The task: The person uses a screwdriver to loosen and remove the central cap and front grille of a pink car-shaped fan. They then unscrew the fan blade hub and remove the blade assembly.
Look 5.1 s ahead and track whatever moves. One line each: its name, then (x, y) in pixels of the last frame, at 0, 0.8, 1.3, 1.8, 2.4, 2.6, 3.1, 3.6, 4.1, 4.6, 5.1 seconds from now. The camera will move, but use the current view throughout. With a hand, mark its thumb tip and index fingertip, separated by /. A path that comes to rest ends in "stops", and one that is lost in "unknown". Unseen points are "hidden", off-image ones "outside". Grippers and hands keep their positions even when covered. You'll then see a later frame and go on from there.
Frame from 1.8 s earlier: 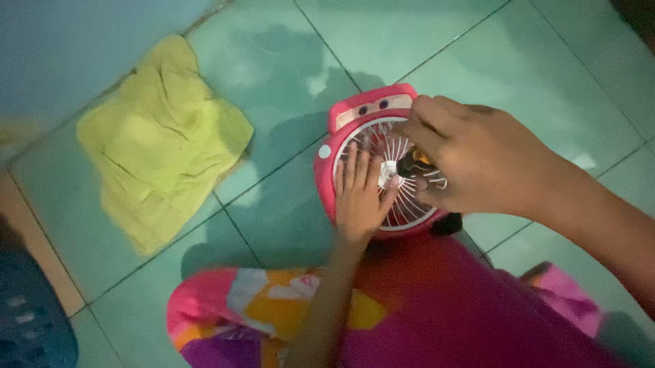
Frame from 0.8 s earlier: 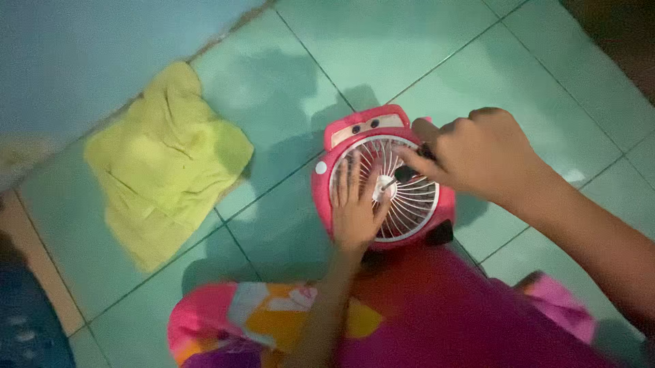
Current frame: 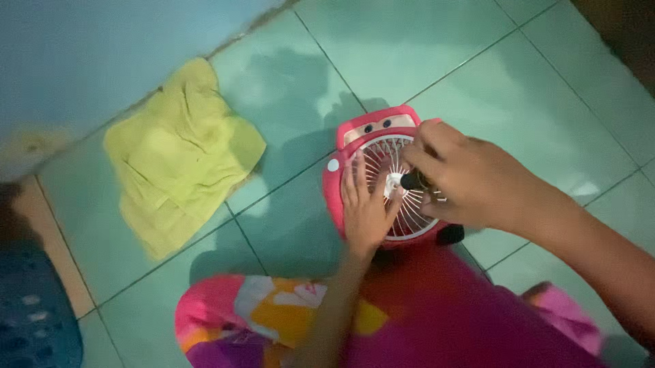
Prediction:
black and yellow screwdriver: (413, 181) (416, 176) (412, 176) (422, 176) (421, 177) (432, 166) (416, 177) (419, 174) (427, 162) (420, 169) (419, 170)
right hand: (421, 203)/(406, 153) (428, 195)/(420, 143) (420, 173)/(428, 143) (426, 189)/(427, 152) (436, 198)/(424, 147) (426, 182)/(433, 136) (429, 164)/(436, 134) (420, 160)/(449, 132) (406, 174)/(429, 119) (418, 175)/(424, 143) (403, 183)/(414, 136)

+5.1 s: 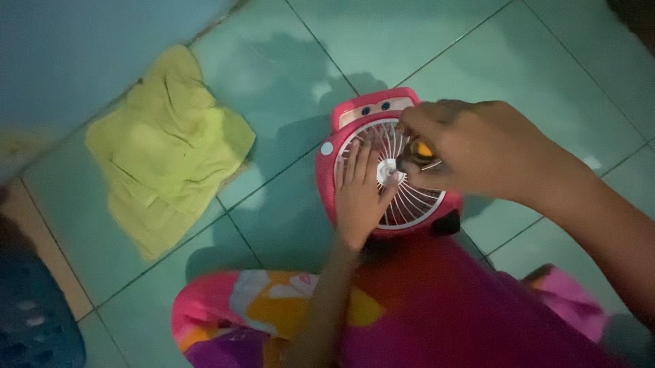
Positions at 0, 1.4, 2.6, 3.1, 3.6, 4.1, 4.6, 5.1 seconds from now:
black and yellow screwdriver: (413, 155) (472, 140) (454, 166) (457, 192) (452, 191) (445, 189) stops
left hand: (397, 179)/(373, 147) (390, 180)/(372, 151) (386, 178)/(380, 163) (385, 183)/(379, 167) stops
right hand: (396, 170)/(407, 119) (481, 159)/(502, 149) (459, 184)/(460, 160) (472, 212)/(472, 187) (464, 210)/(466, 185) (457, 209)/(456, 186) (448, 206)/(450, 182) (453, 209)/(447, 169)

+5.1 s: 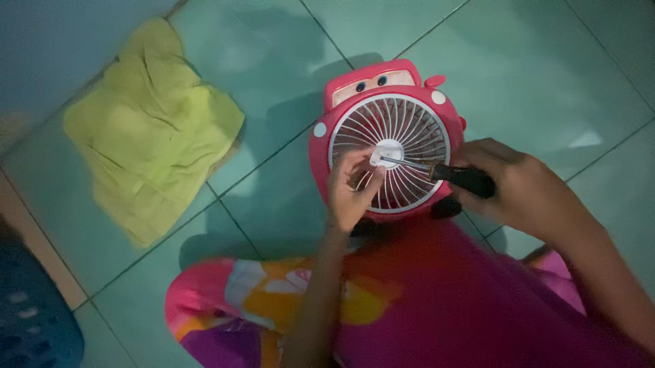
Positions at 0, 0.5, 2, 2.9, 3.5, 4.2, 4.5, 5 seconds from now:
black and yellow screwdriver: (442, 172) (430, 176) (445, 181) (442, 183) (442, 190) (437, 185) (441, 186) (448, 191)
small white round fan cap: (376, 157) (366, 154) (377, 167) (374, 169) (376, 169) (359, 167) (369, 169) (382, 175)
left hand: (381, 170)/(372, 152) (364, 168)/(358, 154) (374, 180)/(364, 167) (373, 182)/(362, 168) (375, 182)/(365, 167) (349, 176)/(349, 161) (367, 181)/(358, 166) (381, 189)/(371, 173)
right hand: (454, 194)/(448, 151) (433, 196)/(428, 172) (451, 204)/(455, 177) (452, 201)/(443, 183) (447, 211)/(449, 187) (447, 210)/(445, 177) (450, 209)/(452, 168) (454, 211)/(454, 185)

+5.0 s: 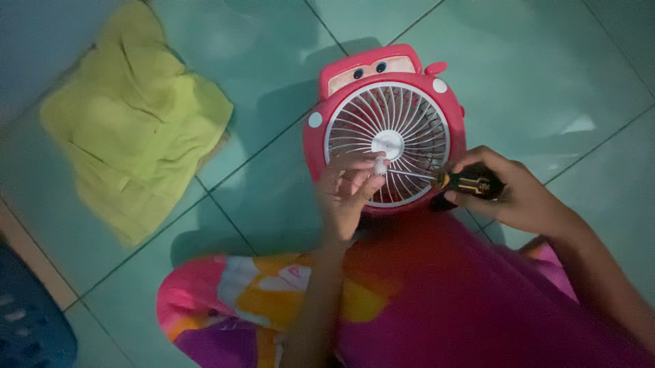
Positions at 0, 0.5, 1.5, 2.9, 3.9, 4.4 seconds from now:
black and yellow screwdriver: (448, 181) (443, 176) (439, 180) (437, 186) (442, 183) (515, 145)
small white round fan cap: (381, 166) (377, 162) (371, 159) (375, 159) (357, 157) (350, 154)
left hand: (380, 180)/(369, 164) (376, 176)/(363, 162) (368, 173)/(360, 159) (370, 173)/(363, 164) (346, 165)/(346, 155) (338, 164)/(346, 150)
right hand: (454, 201)/(454, 174) (451, 189)/(439, 173) (446, 200)/(443, 174) (433, 206)/(442, 182) (437, 199)/(451, 178) (505, 152)/(530, 146)

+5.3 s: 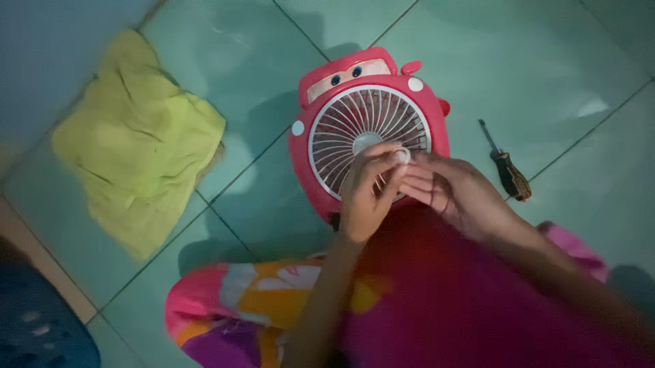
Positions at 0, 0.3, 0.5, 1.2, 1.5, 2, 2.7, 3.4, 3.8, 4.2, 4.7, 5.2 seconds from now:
black and yellow screwdriver: (504, 165) (504, 165) (504, 165) (504, 165) (504, 165) (504, 165) (504, 165) (504, 165) (504, 165) (504, 165) (502, 159) (471, 153)
small white round fan cap: (402, 156) (405, 162) (406, 162) (389, 160) (369, 162) (381, 170) (418, 163) (454, 109) (453, 114) stops
left hand: (402, 171)/(394, 155) (409, 176)/(396, 153) (407, 178)/(403, 158) (392, 171)/(377, 152) (354, 162)/(369, 155) (369, 168)/(378, 164) (394, 173)/(395, 170) (385, 169)/(375, 163) (402, 170)/(392, 157) (455, 174)/(451, 146) (375, 155)/(374, 147) (341, 160)/(340, 151)
right hand: (426, 156)/(404, 157) (425, 161)/(406, 160) (425, 162)/(406, 160) (420, 170)/(405, 163) (428, 170)/(418, 164) (402, 172)/(405, 165) (441, 162)/(441, 159) (457, 110)/(467, 114) (464, 119)/(469, 122) (455, 162)/(448, 164) (499, 179)/(523, 158) (471, 167)/(475, 150)

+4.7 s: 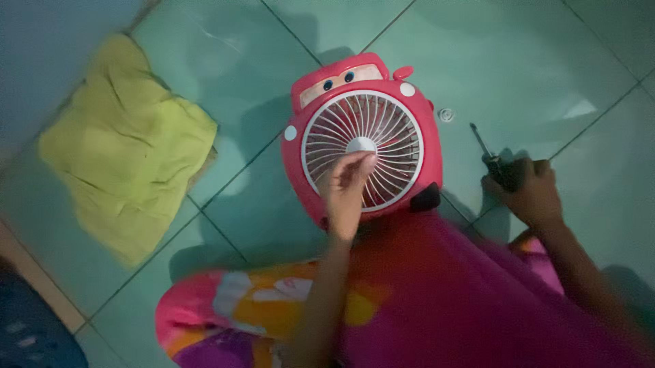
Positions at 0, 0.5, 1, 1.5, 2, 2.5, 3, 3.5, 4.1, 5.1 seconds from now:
black and yellow screwdriver: (494, 166) (462, 160) (414, 169) (424, 181) (426, 182) (433, 181) (438, 184) (499, 143) (492, 147) (454, 125)
left hand: (370, 161)/(368, 153) (336, 165)/(335, 157) (324, 163)/(332, 154) (335, 167)/(347, 164) (339, 173)/(350, 166) (345, 180)/(353, 173) (351, 189)/(355, 185) (353, 168)/(360, 160) (396, 190)/(384, 177) (410, 178)/(414, 162)
right hand: (492, 185)/(515, 165) (464, 173)/(468, 157) (426, 187)/(421, 162) (435, 197)/(428, 177) (435, 199)/(429, 180) (445, 198)/(439, 176) (453, 200)/(446, 178) (502, 155)/(500, 151) (481, 153)/(504, 139) (424, 169)/(416, 167)

